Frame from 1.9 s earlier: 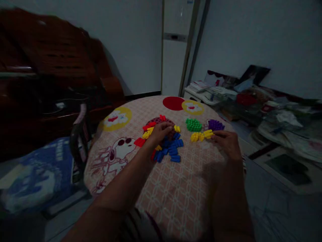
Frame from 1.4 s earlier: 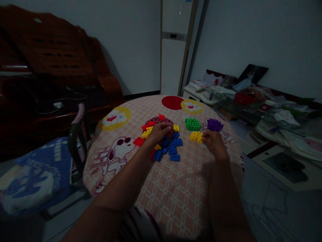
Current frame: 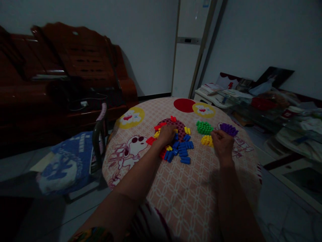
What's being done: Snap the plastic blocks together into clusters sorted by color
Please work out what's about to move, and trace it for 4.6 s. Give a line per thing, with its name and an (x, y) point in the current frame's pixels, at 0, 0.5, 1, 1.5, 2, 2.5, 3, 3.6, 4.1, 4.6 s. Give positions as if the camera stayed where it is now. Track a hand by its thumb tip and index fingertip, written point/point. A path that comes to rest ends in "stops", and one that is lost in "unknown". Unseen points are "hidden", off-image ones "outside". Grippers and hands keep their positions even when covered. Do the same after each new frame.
yellow plastic block: (176, 131) (184, 130) (189, 136) (213, 139) (210, 143) hidden hidden hidden hidden hidden
yellow plastic block: (188, 130) (188, 130) (188, 130) (188, 130) (188, 130) (188, 131) (190, 130) (205, 146) (208, 146) hidden
left hand: (173, 132)/(176, 129) (184, 135)/(185, 131) (189, 140)/(191, 133) (189, 138)/(192, 129) (187, 137)/(190, 132) (181, 131)/(186, 125) (187, 133)/(189, 131) (200, 147)/(203, 144) (203, 154)/(208, 152) (174, 131)/(177, 129)
right hand: (212, 133)/(211, 133) (189, 136)/(188, 131) (191, 138)/(188, 132) (215, 139)/(214, 138) (212, 146)/(213, 145) (213, 133)/(214, 138) (215, 133)/(214, 135) (209, 147)/(206, 148) (210, 146)/(209, 147) (211, 138)/(211, 140)

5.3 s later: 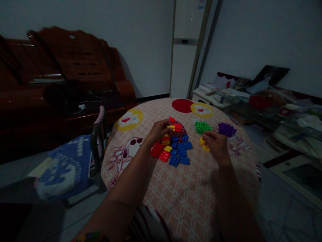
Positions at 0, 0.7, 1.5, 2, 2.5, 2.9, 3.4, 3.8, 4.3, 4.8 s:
yellow plastic block: (171, 127) (178, 131) (220, 135) (213, 141) hidden hidden hidden hidden hidden hidden
red plastic block: (178, 127) (180, 138) stops
yellow plastic block: hidden hidden hidden hidden (155, 135) (161, 131) (190, 139) (210, 134) (216, 144) (216, 144)
left hand: (172, 130)/(172, 128) (177, 131)/(179, 129) (189, 136)/(188, 134) (185, 135)/(185, 134) (154, 132)/(156, 131) (160, 131)/(161, 129) (192, 139)/(190, 135) (194, 136)/(194, 131) (191, 135)/(191, 133) (189, 135)/(190, 133)
right hand: (202, 136)/(202, 135) (188, 139)/(187, 132) (224, 133)/(224, 134) (216, 138)/(214, 138) (221, 134)/(219, 136) (222, 132)/(219, 134) (192, 140)/(191, 136) (212, 135)/(213, 132) (216, 146)/(218, 143) (216, 148)/(217, 144)

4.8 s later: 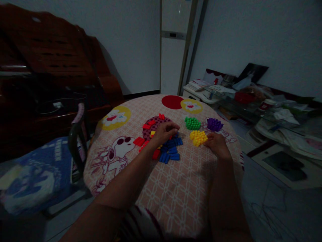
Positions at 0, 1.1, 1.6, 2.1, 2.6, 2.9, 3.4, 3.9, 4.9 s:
yellow plastic block: (153, 134) (160, 119) (186, 133) (211, 138) (206, 140) (206, 139) hidden hidden hidden
yellow plastic block: (154, 140) (154, 140) (154, 140) (154, 140) (154, 140) (154, 140) (154, 140) (165, 138) (186, 135)
left hand: (178, 131)/(179, 129) (159, 123)/(158, 119) (187, 136)/(183, 134) (179, 130)/(180, 126) (177, 130)/(179, 128) (172, 126)/(174, 125) (151, 130)/(151, 130) (157, 140)/(158, 136) (186, 133)/(185, 135)
right hand: (204, 143)/(205, 139) (203, 129)/(202, 128) (186, 134)/(186, 129) (212, 139)/(213, 133) (206, 146)/(204, 134) (205, 145)/(204, 133) (209, 134)/(211, 131) (215, 129)/(213, 129) (187, 139)/(187, 133)

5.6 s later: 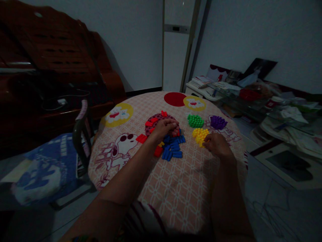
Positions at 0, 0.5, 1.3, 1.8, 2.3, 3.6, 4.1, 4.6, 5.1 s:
yellow plastic block: (161, 144) (161, 144) (180, 136) (195, 141) hidden hidden hidden hidden hidden
left hand: (177, 124)/(177, 125) (157, 132)/(158, 132) (182, 132)/(183, 134) (195, 140)/(193, 138) (197, 145)/(195, 141) (202, 148)/(197, 128) (203, 148)/(197, 127) (171, 126)/(172, 119) (171, 135)/(169, 134)
right hand: (204, 143)/(203, 144) (203, 133)/(204, 136) (219, 125)/(217, 129) (214, 127)/(209, 130) (213, 128)/(208, 129) unknown

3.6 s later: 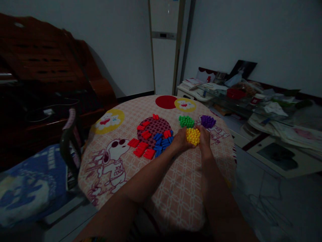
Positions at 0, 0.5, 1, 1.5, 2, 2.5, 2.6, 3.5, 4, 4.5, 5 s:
red plastic block: (167, 134) (167, 134) (167, 134) (167, 134) (167, 134) (167, 134) (167, 134) (167, 134) (167, 133) (157, 130) (157, 130)
blue plastic block: (158, 136) (158, 136) (158, 135) (158, 134) (161, 130) (174, 131) (182, 127) (210, 132) stops
left hand: (194, 147)/(188, 128) (195, 147)/(188, 128) (163, 128)/(163, 121) (163, 138)/(162, 136) (162, 126)/(161, 126) (174, 130)/(175, 127) (174, 129)/(174, 126) (155, 131)/(158, 129) (166, 136)/(167, 130) (169, 136)/(175, 134) (176, 137)/(177, 133)

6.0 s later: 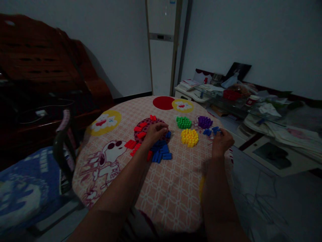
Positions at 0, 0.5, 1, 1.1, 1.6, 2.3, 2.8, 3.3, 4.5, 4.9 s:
blue plastic block: (169, 134) (169, 134) (169, 134) (169, 134) (168, 134) (207, 128) (212, 134) (211, 135) hidden hidden
left hand: (167, 129)/(167, 127) (168, 131)/(169, 129) (164, 130)/(166, 128) (161, 129)/(163, 127) (168, 138)/(169, 134) (176, 130)/(175, 125) (173, 130)/(173, 127) (162, 134)/(164, 132) (177, 133)/(176, 130) (180, 135)/(179, 132)
right hand: (218, 134)/(217, 130) (215, 135)/(215, 131) (215, 135)/(215, 131) (216, 134)/(218, 129) (192, 128)/(190, 127) (211, 129)/(211, 126) (217, 137)/(214, 133) (216, 134)/(214, 130) (178, 133)/(178, 131) (180, 136)/(179, 133)

